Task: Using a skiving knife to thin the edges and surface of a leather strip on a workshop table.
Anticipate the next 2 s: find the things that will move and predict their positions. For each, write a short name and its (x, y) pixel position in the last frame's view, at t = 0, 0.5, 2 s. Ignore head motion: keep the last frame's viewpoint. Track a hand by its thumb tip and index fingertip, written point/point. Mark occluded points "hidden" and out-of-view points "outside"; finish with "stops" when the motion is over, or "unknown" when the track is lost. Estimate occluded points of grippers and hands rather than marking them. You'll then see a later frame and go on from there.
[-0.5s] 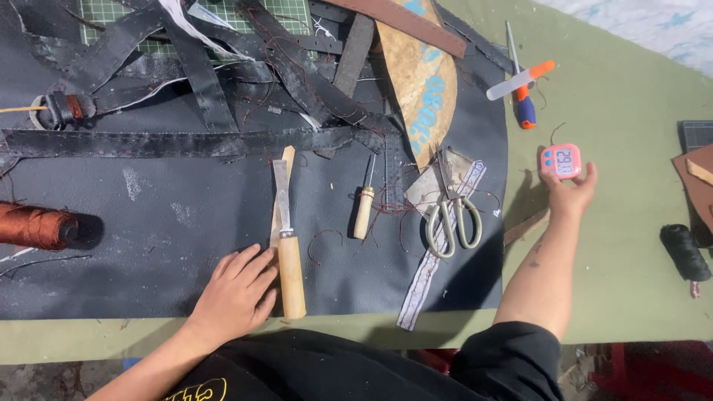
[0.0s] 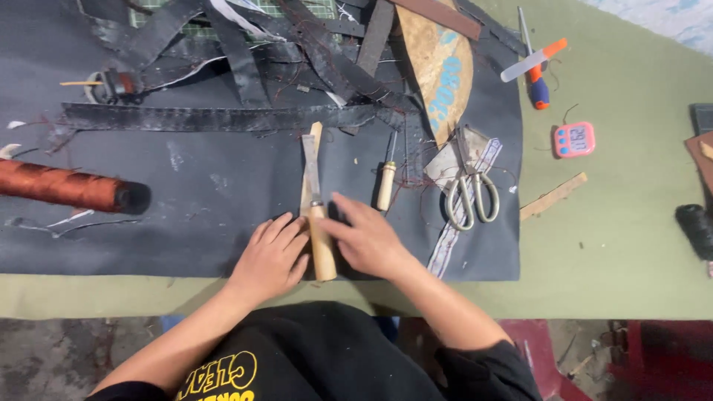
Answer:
skiving knife with wooden handle: (317, 212) (327, 260) (314, 237)
left hand: (306, 256)/(307, 233) (308, 259)/(309, 235) (276, 263)/(284, 242)
right hand: (340, 237)/(322, 222) (316, 280)/(322, 261) (378, 257)/(365, 236)

